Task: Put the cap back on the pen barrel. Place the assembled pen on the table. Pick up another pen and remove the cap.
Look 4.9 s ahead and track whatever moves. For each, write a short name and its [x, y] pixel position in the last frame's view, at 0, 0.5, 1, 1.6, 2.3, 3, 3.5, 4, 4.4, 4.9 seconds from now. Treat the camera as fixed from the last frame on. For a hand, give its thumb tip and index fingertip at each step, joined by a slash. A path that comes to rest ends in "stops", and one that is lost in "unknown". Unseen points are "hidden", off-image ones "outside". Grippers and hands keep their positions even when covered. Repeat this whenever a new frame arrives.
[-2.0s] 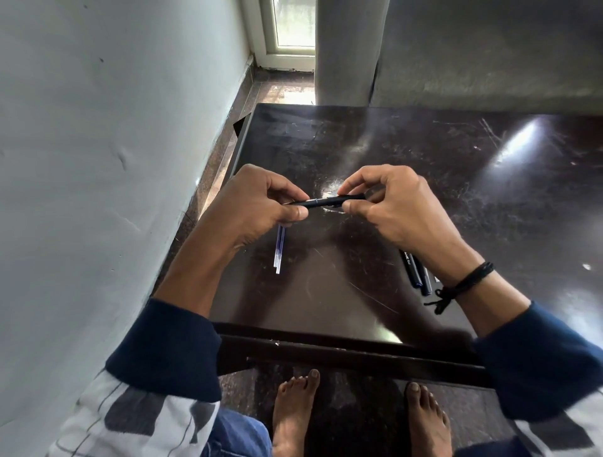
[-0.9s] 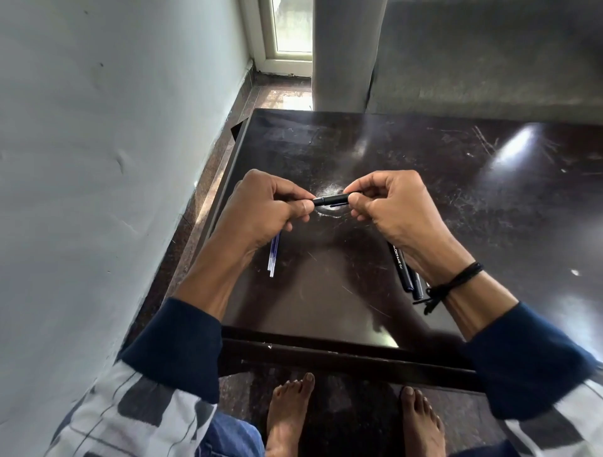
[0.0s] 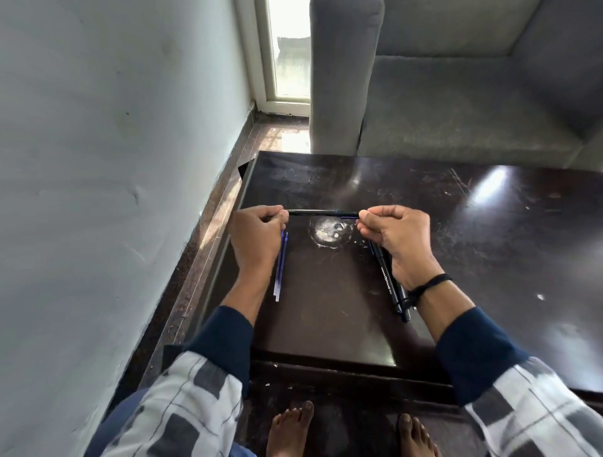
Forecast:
black capped pen: [320, 213] [331, 186] [327, 197] stops
black pen barrel: [389, 283] [389, 283] [389, 283] [393, 298] [341, 248] [345, 254] [361, 287] [345, 283] [328, 281] [334, 291]
black pen cap: [375, 246] [375, 246] [375, 246] [363, 252] [313, 230] [306, 230] [318, 274] [311, 280] stops
left hand: [286, 211]/[285, 208] [292, 185]/[299, 190] [286, 194]/[287, 200] [318, 229]/[320, 228] [323, 228]/[318, 223] [306, 217]/[305, 213] [324, 255]/[325, 241] [335, 252]/[328, 244] [342, 260]/[335, 251] [336, 267]/[337, 269]
right hand: [360, 215]/[367, 216] [364, 181]/[366, 184] [367, 195]/[373, 198] [365, 261]/[363, 252] [328, 244]/[324, 240] [322, 234]/[326, 260] [341, 236]/[336, 248] [342, 234]/[344, 242] [338, 226]/[337, 235] [337, 235]/[341, 246]

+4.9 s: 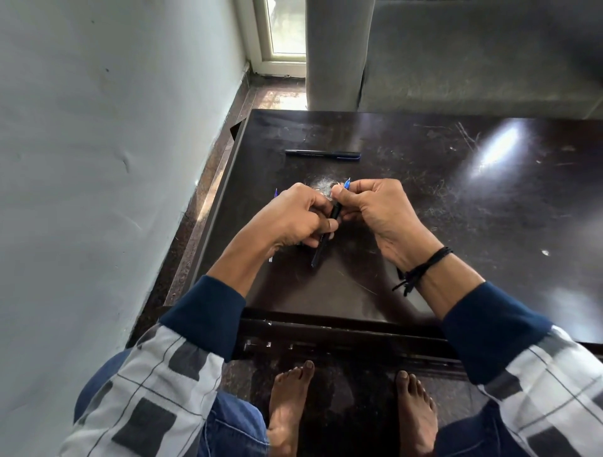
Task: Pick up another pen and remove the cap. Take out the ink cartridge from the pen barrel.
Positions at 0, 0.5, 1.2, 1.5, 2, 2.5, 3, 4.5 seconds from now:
black pen barrel: [323, 241] [321, 236] [291, 167] [286, 168] [283, 175] stops
blue and black pen tip section: [343, 192] [347, 188] [324, 194] [324, 191] stops
left hand: [331, 225]/[332, 227] [338, 219]/[334, 215] [302, 172]/[287, 154] [308, 178]/[310, 173] [308, 179]/[305, 181] stops
right hand: [331, 191]/[335, 202] [333, 184]/[340, 195] [325, 195]/[326, 193] [328, 189]/[326, 196] [327, 190]/[329, 194] [328, 184]/[330, 188] [329, 181]/[330, 190] [323, 182]/[329, 190]

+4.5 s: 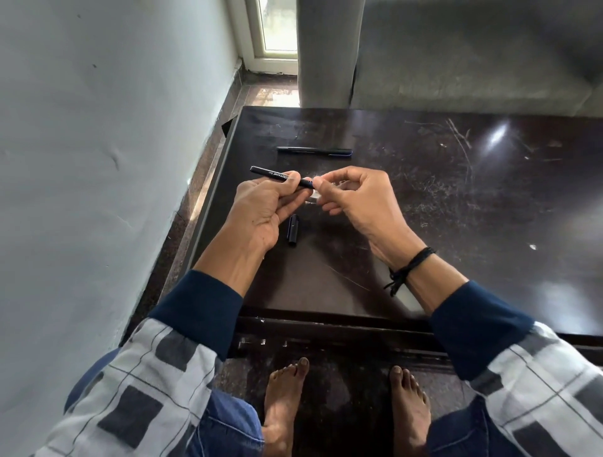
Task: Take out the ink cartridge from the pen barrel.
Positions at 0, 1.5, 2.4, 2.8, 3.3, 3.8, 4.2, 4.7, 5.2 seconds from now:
right hand: [314, 178]/[320, 187] [324, 170]/[325, 185] [324, 189]/[326, 195] [323, 186]/[325, 194] [323, 185]/[325, 195] [320, 181]/[322, 192] stops

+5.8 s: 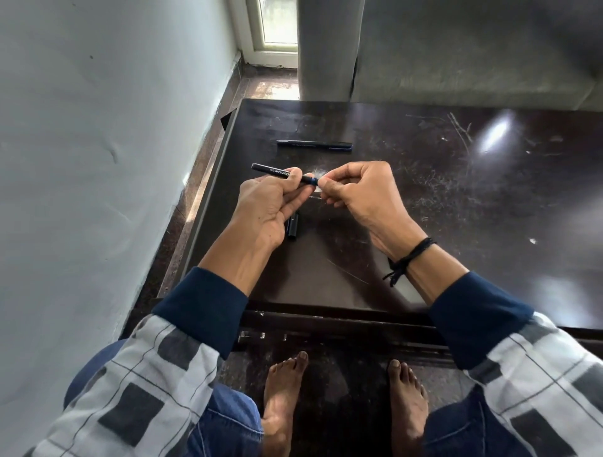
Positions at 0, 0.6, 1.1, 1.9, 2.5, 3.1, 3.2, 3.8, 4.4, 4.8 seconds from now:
blue and black pen tip section: [317, 182] [315, 179] [318, 181] [316, 180] [320, 183] [317, 181] [315, 179] [316, 182] [328, 184] [328, 183]

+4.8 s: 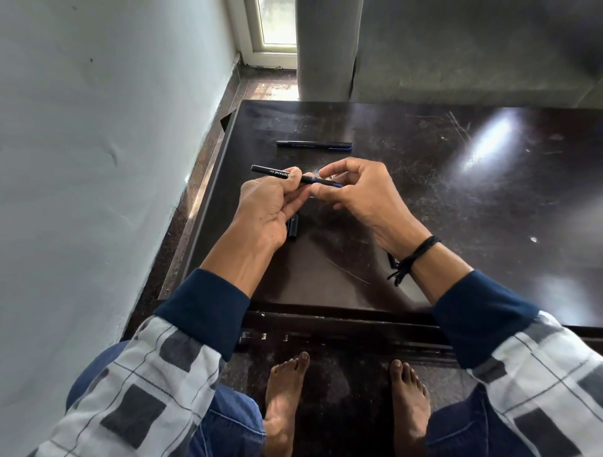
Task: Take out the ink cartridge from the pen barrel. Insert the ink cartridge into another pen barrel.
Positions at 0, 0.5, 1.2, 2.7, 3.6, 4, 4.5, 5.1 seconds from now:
black pen barrel: [277, 173] [276, 172] [276, 171] [272, 164] [255, 155] [254, 153] [249, 150] [214, 139]
blue and black pen tip section: [328, 183] [316, 181] [317, 181] [332, 222] stops
blue ink cartridge: hidden hidden hidden [318, 167] [369, 166] [409, 192] [394, 219] [394, 219]
left hand: [301, 177]/[301, 175] [301, 178]/[300, 175] [300, 177]/[300, 175] [295, 167]/[293, 165] [278, 155]/[276, 155] [276, 153]/[275, 153] [271, 149]/[272, 150] [236, 133]/[238, 136]
right hand: [310, 186]/[321, 180] [317, 179]/[322, 184] [315, 182]/[320, 183] [321, 177]/[320, 163] [379, 132]/[369, 142] [384, 163]/[400, 173] [389, 187]/[403, 196] [272, 233]/[262, 233]

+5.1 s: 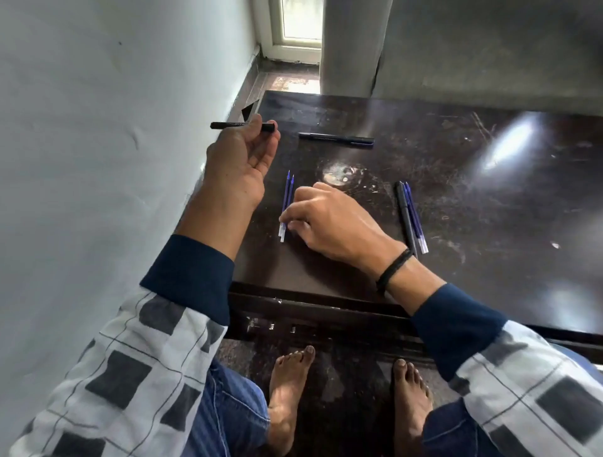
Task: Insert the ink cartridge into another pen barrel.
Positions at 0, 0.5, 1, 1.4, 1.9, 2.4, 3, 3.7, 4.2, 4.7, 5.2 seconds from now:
black pen barrel: [242, 126] [245, 125] [251, 126] [269, 124] [290, 135] [273, 132] [288, 140] [277, 136] [282, 138] [286, 138] [289, 139]
blue and black pen tip section: [352, 215] [352, 215] [352, 215] [352, 215] [352, 215] [352, 215] [352, 215] [352, 215] [346, 176] stops
blue ink cartridge: [287, 207] [296, 207] [304, 214] [333, 164] [339, 166] [318, 157] [325, 160] [318, 160] [322, 164] [325, 166] [327, 168]
left hand: [264, 121]/[266, 124] [270, 121]/[269, 124] [273, 123]/[273, 124] [290, 122]/[290, 125] [312, 141]/[312, 141] [292, 140]/[293, 136] [307, 146]/[308, 143] [298, 143]/[297, 141] [301, 145]/[302, 143] [305, 146]/[306, 142] [308, 147]/[310, 144]
right hand: [292, 223]/[282, 223] [304, 221]/[293, 225] [302, 225]/[293, 225] [321, 163]/[317, 157] [335, 160]/[333, 157] [334, 166]/[337, 164] [333, 170]/[340, 165] [352, 208]/[347, 195] [340, 181]/[348, 178] [342, 186]/[346, 182] [339, 181]/[345, 179]

